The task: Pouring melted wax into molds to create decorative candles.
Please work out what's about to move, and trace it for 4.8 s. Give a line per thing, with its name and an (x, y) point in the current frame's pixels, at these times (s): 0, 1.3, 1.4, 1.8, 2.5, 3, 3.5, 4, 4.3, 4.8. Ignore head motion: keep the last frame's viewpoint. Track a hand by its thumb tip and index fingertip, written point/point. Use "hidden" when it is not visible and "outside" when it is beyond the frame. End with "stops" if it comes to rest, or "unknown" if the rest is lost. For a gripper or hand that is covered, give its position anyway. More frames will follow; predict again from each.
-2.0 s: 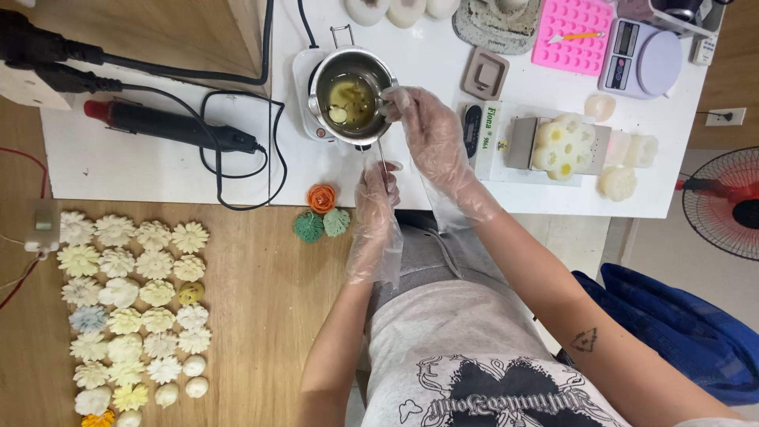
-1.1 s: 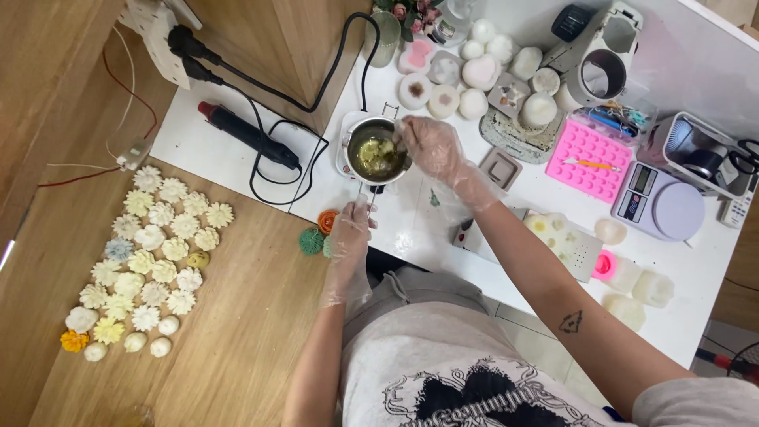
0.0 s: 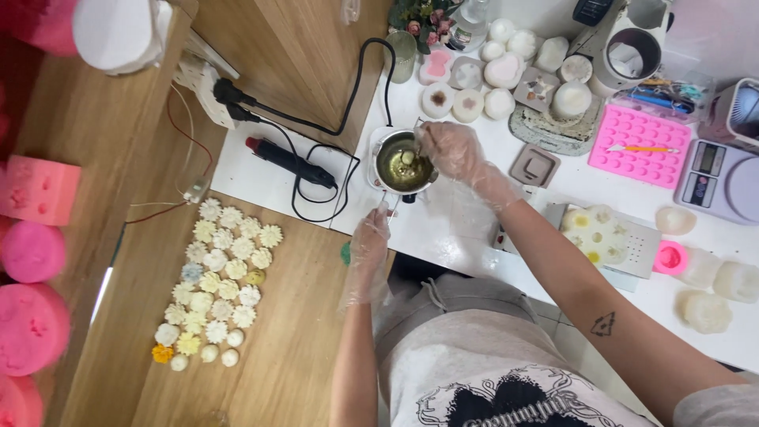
small gold spoon: (417, 151) (406, 159) (406, 159) (404, 164) (402, 160) (399, 162) (402, 159) (413, 156) (414, 160) (408, 147)
right hand: (413, 135)/(417, 149) (410, 152)/(415, 152) (409, 153)/(414, 154) (406, 161)/(412, 161) (404, 152)/(407, 150) (400, 159)/(404, 156) (402, 157)/(405, 151) (421, 156)/(428, 148) (424, 160)/(432, 153) (428, 139)/(427, 132)

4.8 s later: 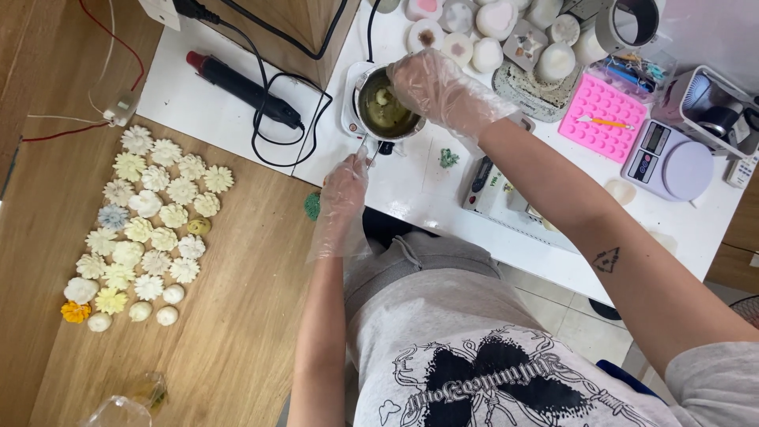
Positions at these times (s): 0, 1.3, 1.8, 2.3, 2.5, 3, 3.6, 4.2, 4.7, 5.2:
small gold spoon: (390, 91) (399, 93) (404, 98) (403, 92) (397, 95) (389, 97) (389, 97) (411, 87) (421, 103) (422, 104)
left hand: (361, 153)/(364, 164) (361, 154)/(364, 167) (361, 155)/(365, 165) (362, 156)/(365, 168) (360, 157)/(359, 163) (361, 154)/(363, 163) (360, 155)/(364, 166) (356, 155)/(352, 153) stops
right hand: (413, 84)/(413, 76) (406, 98)/(416, 95) (406, 101)/(419, 104) (401, 92)/(417, 96) (398, 96)/(406, 92) (388, 103)/(400, 97) (384, 104)/(400, 96) (411, 87)/(415, 88) (431, 92)/(423, 98) (436, 90)/(426, 100)

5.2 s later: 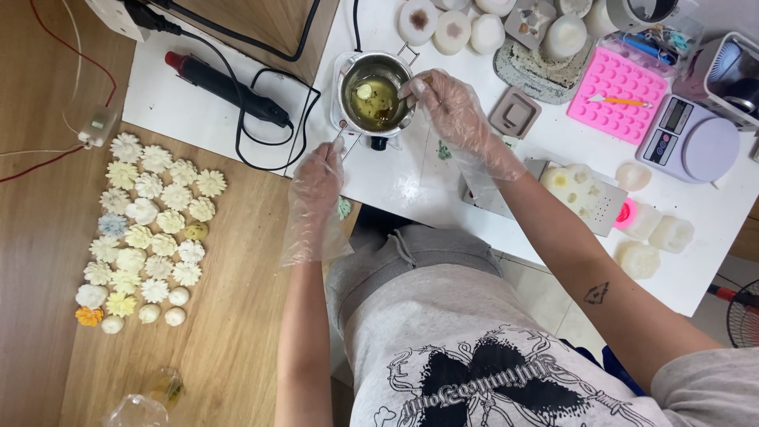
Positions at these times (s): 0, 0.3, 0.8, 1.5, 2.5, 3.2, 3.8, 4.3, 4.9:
small gold spoon: (403, 100) (410, 94) (415, 82) (405, 90) (386, 87) (375, 106) (379, 104) (388, 99) (382, 101)
right hand: (417, 84)/(408, 94) (421, 72)/(409, 91) (432, 65)/(420, 79) (419, 71)/(410, 83) (399, 70)/(391, 80) (379, 101)/(382, 96) (382, 107)/(380, 103) (399, 87)/(387, 96) (419, 80)/(402, 90)

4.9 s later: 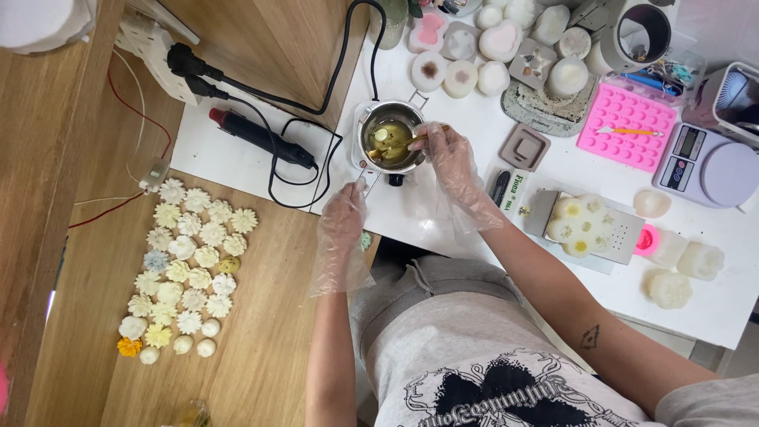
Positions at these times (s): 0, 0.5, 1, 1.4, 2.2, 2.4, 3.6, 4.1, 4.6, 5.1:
small steel melting pot: (391, 138) (393, 137) (381, 151) (362, 143) stops
small gold spoon: (400, 145) (427, 134) (680, 143) (660, 172) (682, 162) (663, 156) (373, 146) (371, 147) (363, 160) (369, 180)
left hand: (361, 185)/(360, 188) (361, 190)/(362, 190) (337, 204)/(332, 204) (311, 197)/(290, 201) (306, 209)/(281, 212) (324, 207)/(295, 204) (335, 201)/(308, 177) (340, 203)/(313, 178) (340, 202)/(315, 176) (341, 204)/(320, 177)
right hand: (434, 125)/(419, 134) (461, 124)/(446, 126) (725, 156)/(706, 154) (691, 186)/(682, 182) (702, 165)/(687, 162) (701, 171)/(690, 166) (387, 139)/(381, 139) (381, 139)/(374, 140) (365, 161)/(364, 156) (376, 188)/(366, 178)

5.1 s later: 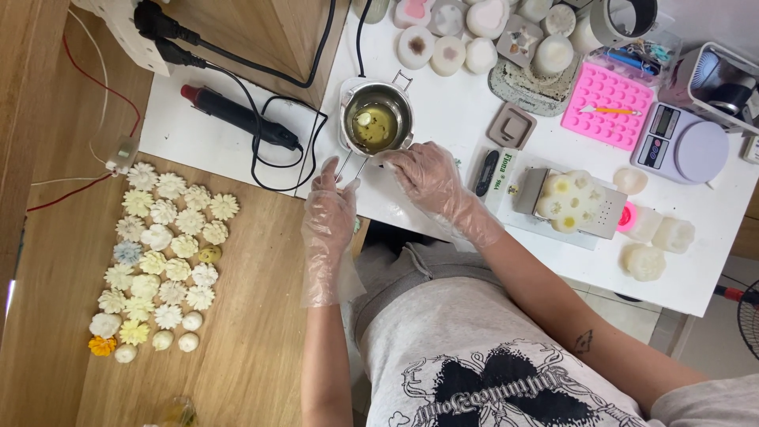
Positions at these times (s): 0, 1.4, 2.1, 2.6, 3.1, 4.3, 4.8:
small gold spoon: (388, 160) (399, 136) (679, 137) (632, 142) (652, 134) (395, 110) (403, 94)
left hand: (356, 185)/(334, 158) (354, 185)/(341, 160) (347, 200)/(312, 172) (343, 204)/(310, 178) (359, 212)/(329, 188) (675, 198)/(681, 172) unknown
right hand: (394, 168)/(385, 157) (429, 126)/(411, 131) (709, 141)/(685, 138) (629, 146)/(632, 139) (657, 147)/(655, 141) (446, 101)/(422, 102) (445, 89)/(424, 92)

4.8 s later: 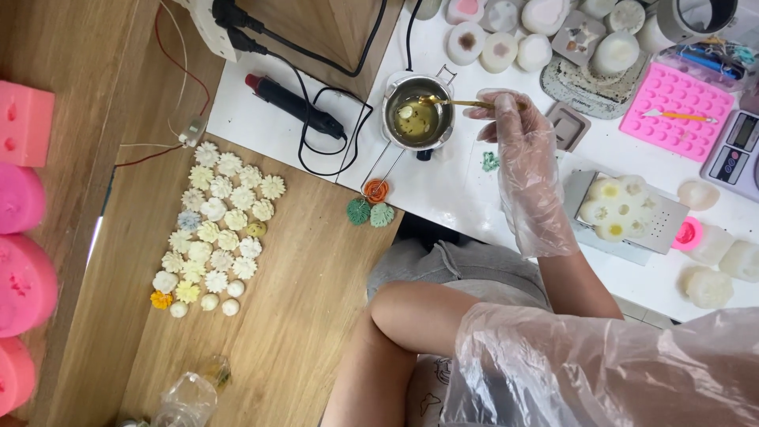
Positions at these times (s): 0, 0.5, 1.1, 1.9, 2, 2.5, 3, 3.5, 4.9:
small gold spoon: (459, 102) (422, 125) (423, 119) (415, 124) (411, 122) (409, 117) (409, 123) (402, 125) (407, 121)
right hand: (500, 99)/(479, 101) (436, 127)/(433, 128) (448, 107)/(438, 110) (421, 123)/(423, 119) (418, 122)/(417, 116) (411, 121)/(412, 114) (413, 119)/(414, 115) (408, 122)/(409, 117) (408, 114)/(412, 119)

